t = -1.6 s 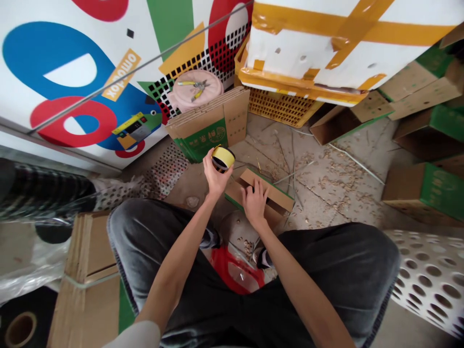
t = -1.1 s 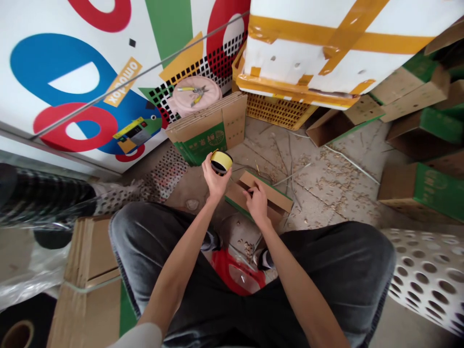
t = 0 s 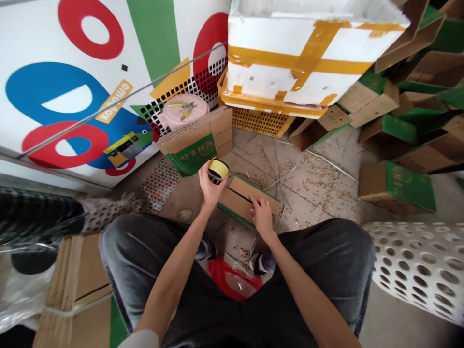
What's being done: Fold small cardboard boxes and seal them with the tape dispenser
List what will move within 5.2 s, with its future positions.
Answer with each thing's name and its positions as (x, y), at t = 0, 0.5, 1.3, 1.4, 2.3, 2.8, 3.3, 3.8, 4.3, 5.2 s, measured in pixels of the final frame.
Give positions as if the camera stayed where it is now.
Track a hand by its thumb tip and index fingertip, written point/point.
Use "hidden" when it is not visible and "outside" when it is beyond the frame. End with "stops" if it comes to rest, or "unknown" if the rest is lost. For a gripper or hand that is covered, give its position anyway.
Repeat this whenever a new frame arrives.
yellow tape dispenser: (218, 170) (231, 174) (232, 181) (227, 175) (208, 178) (205, 177) (209, 173) (206, 172) stops
small brown and green cardboard box: (249, 203) (251, 206) (249, 206) (251, 206) (244, 209) (237, 214) (240, 214) (241, 213) (239, 210) (241, 207)
left hand: (226, 176)/(211, 161) (233, 184)/(224, 165) (259, 213)/(257, 205) (260, 219)/(257, 211) (258, 222)/(250, 218) (256, 214)/(250, 217) (222, 195)/(213, 197) (225, 197)/(215, 200) (232, 189)/(215, 192) (225, 193)/(215, 194)
right hand: (254, 209)/(250, 197) (250, 205)/(250, 198) (228, 175)/(231, 177) (227, 170)/(229, 171) (202, 184)/(210, 180) (200, 181)/(209, 177) (208, 178)/(213, 174) (202, 179)/(207, 174) stops

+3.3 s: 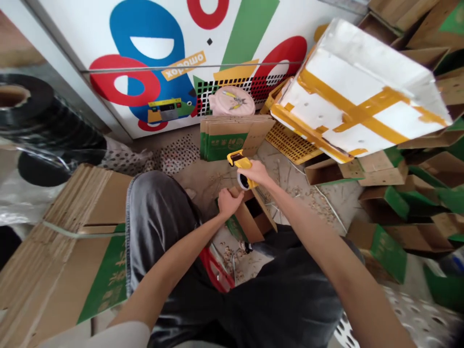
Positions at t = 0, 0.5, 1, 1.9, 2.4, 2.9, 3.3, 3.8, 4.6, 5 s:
yellow tape dispenser: (241, 168) (238, 166) (239, 164) (239, 164) (238, 166) (243, 180) (249, 189) (249, 197) (248, 198) (248, 204)
left hand: (242, 192)/(230, 190) (241, 195)/(230, 194) (250, 190)/(232, 187) (241, 191)/(230, 188) (241, 192)/(231, 183) (238, 190)/(232, 182) (239, 191)/(233, 182) (237, 194)/(238, 183) (248, 181)/(243, 177) (246, 178)/(242, 177)
right hand: (239, 172)/(243, 170) (234, 170)/(238, 168) (235, 168)/(240, 166) (235, 169)/(240, 166) (235, 171)/(239, 168) (242, 186)/(247, 182) (246, 197)/(254, 194) (247, 204)/(255, 202) (246, 207)/(254, 204) (247, 212)/(255, 211)

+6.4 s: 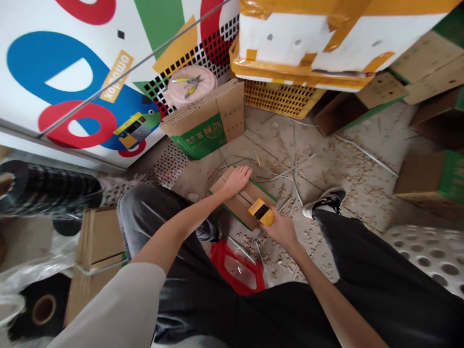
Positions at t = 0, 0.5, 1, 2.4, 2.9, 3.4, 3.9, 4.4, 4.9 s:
yellow tape dispenser: (262, 213) (262, 215) (288, 244) (388, 164) (382, 163) (376, 162) (371, 163) (362, 161) (355, 160)
small brown and green cardboard box: (243, 197) (241, 198) (242, 198) (239, 184) (234, 174) (232, 171) stops
left hand: (247, 178)/(251, 175) (261, 187)/(259, 186) (261, 189)/(258, 189) (237, 197)/(245, 175) (238, 173)/(233, 147) (232, 154)/(226, 142) (227, 149)/(224, 144) (229, 153)/(222, 145) (227, 159)/(225, 144)
right hand: (260, 221)/(266, 210) (261, 225)/(267, 209) (289, 253)/(294, 241) (370, 162)/(383, 161) unknown

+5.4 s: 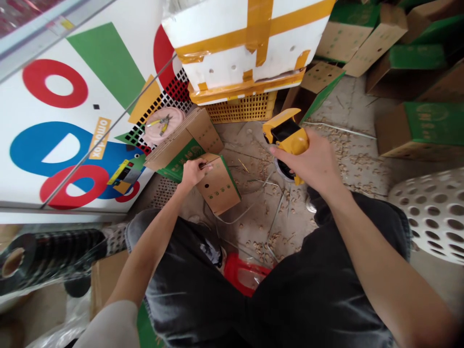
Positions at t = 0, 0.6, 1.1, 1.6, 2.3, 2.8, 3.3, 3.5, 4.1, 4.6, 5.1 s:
yellow tape dispenser: (286, 139) (281, 142) (276, 144) (277, 144) (270, 147) (268, 148) stops
left hand: (210, 167)/(207, 163) (199, 168)/(200, 161) (205, 175)/(201, 160) (200, 171)/(204, 162) (201, 175)/(200, 164) (205, 179)/(199, 163) (203, 178)/(196, 163) (197, 174)/(197, 164) (204, 176)/(198, 164) (198, 169)/(201, 169) (203, 175)/(199, 166)
right hand: (271, 148)/(287, 141) (267, 151)/(282, 145) (262, 154)/(279, 147) (264, 156)/(281, 147) (260, 161)/(275, 152) (259, 162)/(273, 152) stops

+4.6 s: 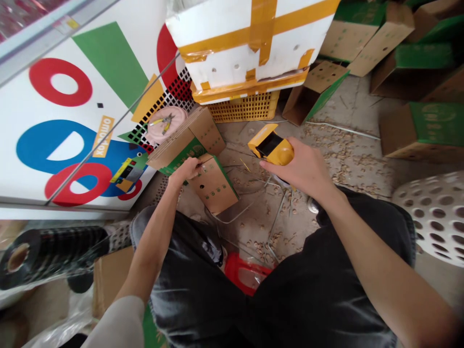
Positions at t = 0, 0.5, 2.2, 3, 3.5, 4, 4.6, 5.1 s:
yellow tape dispenser: (271, 147) (270, 149) (269, 150) (266, 150) (269, 153) (262, 157) (260, 158) (265, 154)
small brown and green cardboard box: (213, 185) (213, 185) (213, 186) (221, 192) (225, 201) (235, 204) stops
left hand: (201, 168)/(203, 169) (206, 175)/(201, 165) (195, 170)/(202, 170) (223, 193)/(212, 165) (219, 196)/(209, 181) (228, 193)/(225, 179) (228, 183)/(229, 181) (235, 202)/(235, 174)
right hand: (262, 162)/(277, 153) (261, 164)/(276, 154) (261, 165)/(276, 154) (260, 167)/(275, 154) (262, 169)/(275, 156) (257, 172)/(270, 158) (255, 174)/(267, 157) (258, 170)/(272, 155)

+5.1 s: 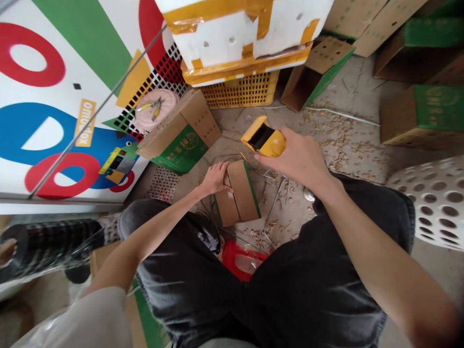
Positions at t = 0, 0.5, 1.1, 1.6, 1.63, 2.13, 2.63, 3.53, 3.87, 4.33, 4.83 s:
small brown and green cardboard box: (236, 194) (237, 197) (236, 196) (236, 199) (236, 199) (237, 198) (237, 198) (237, 194) (237, 190) (236, 181) (236, 181)
left hand: (232, 191)/(232, 163) (237, 185)/(239, 165) (233, 181)/(234, 168) unknown

